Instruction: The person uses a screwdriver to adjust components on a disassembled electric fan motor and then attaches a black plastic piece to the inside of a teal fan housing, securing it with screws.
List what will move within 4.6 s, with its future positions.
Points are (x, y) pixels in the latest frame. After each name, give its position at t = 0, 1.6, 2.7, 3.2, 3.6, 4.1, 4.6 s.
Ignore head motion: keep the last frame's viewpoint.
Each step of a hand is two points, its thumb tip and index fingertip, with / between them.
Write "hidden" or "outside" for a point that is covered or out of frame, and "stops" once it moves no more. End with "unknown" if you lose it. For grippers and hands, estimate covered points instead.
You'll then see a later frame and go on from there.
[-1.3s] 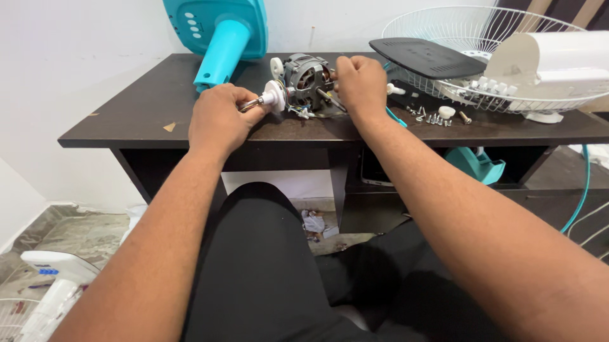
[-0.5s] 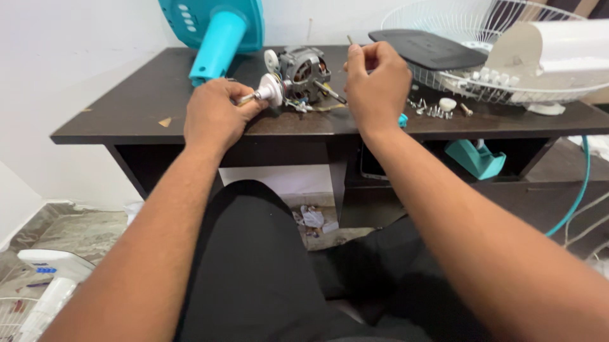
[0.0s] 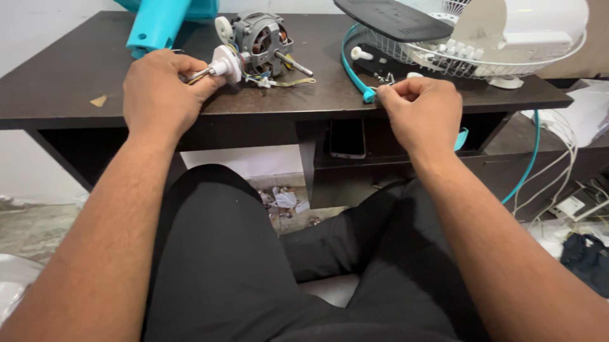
teal fan base housing: (162, 17) hidden outside (212, 45) (199, 43) (200, 47) (168, 0)
right hand: (383, 87)/(389, 93) (272, 71)/(265, 64) (276, 52)/(272, 53) (277, 23)/(274, 24) (266, 26)/(275, 23) (284, 12)/(288, 13) outside/(303, 2)

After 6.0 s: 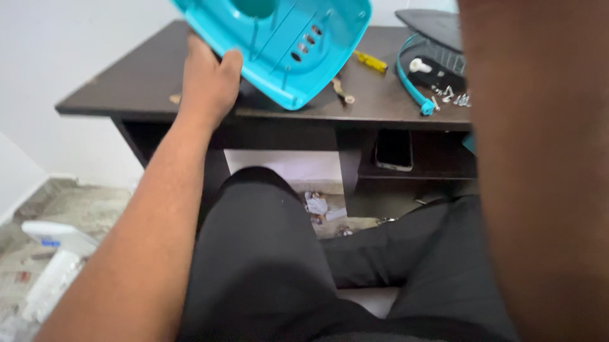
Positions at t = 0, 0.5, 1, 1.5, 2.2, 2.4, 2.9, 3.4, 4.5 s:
teal fan base housing: (278, 40) (286, 60) (295, 65) (313, 35) outside (306, 1) (302, 1) (306, 10) (298, 23)
black push-button switch block: (546, 55) (546, 55) (546, 55) (546, 55) (546, 55) (546, 55) (546, 55) (546, 55) outside
left hand: (235, 57)/(214, 42) (231, 46)/(215, 32) (227, 30)/(224, 51) (295, 70)/(293, 62) (276, 45)/(272, 29) (279, 42)/(269, 30) (276, 43)/(267, 30) (275, 42)/(275, 33) (272, 46)/(271, 42)

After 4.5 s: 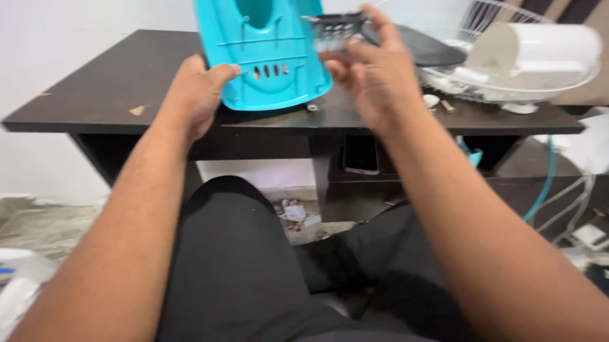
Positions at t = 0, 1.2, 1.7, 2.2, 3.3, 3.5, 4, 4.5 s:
teal fan base housing: (262, 48) (258, 17) (257, 20) (255, 24) (259, 34) (259, 34) (262, 44) (255, 33)
black push-button switch block: (338, 28) (270, 57) (271, 63) (272, 67) (274, 72) (273, 73) (277, 67) (275, 67)
left hand: (237, 69)/(237, 65) (241, 78)/(242, 54) (245, 58)/(242, 54) (248, 65)/(243, 58) (250, 79)/(242, 60) (248, 80)/(239, 57) (252, 73)/(237, 55) (250, 73)/(240, 54)
right hand: (350, 45)/(365, 10) (285, 65)/(293, 49) (287, 71)/(287, 51) (308, 52)/(325, 25) (298, 68)/(315, 49) (298, 69)/(314, 52) (426, 92)/(430, 94) (462, 120)/(469, 112)

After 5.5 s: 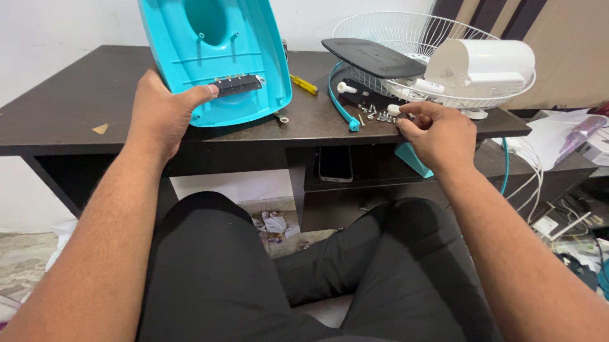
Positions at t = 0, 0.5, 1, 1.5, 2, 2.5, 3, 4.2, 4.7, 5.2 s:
small silver screw: hidden hidden hidden hidden hidden (386, 117) (410, 111) (398, 99) (258, 81) (259, 79)
right hand: (399, 123)/(403, 110) (398, 122)/(402, 110) (395, 122)/(397, 111) (390, 120)/(395, 111) (392, 122)/(394, 117) (389, 121)/(395, 116) (429, 99)/(424, 104) (405, 95)/(401, 96) (261, 68)/(262, 64) (265, 80)/(269, 81)

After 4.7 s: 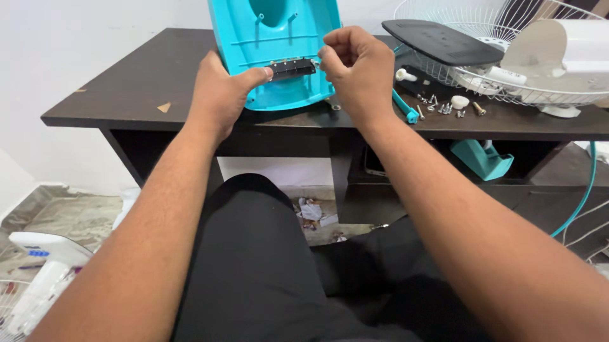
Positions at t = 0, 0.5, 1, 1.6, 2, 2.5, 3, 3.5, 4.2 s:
right hand: (323, 48)/(324, 43) (325, 61)/(328, 62) (323, 70)/(325, 67) (325, 62)/(325, 62) (324, 60)/(323, 61) (322, 63)/(322, 61) (326, 60)/(325, 59) (326, 59)/(323, 59) (321, 61)/(323, 62)

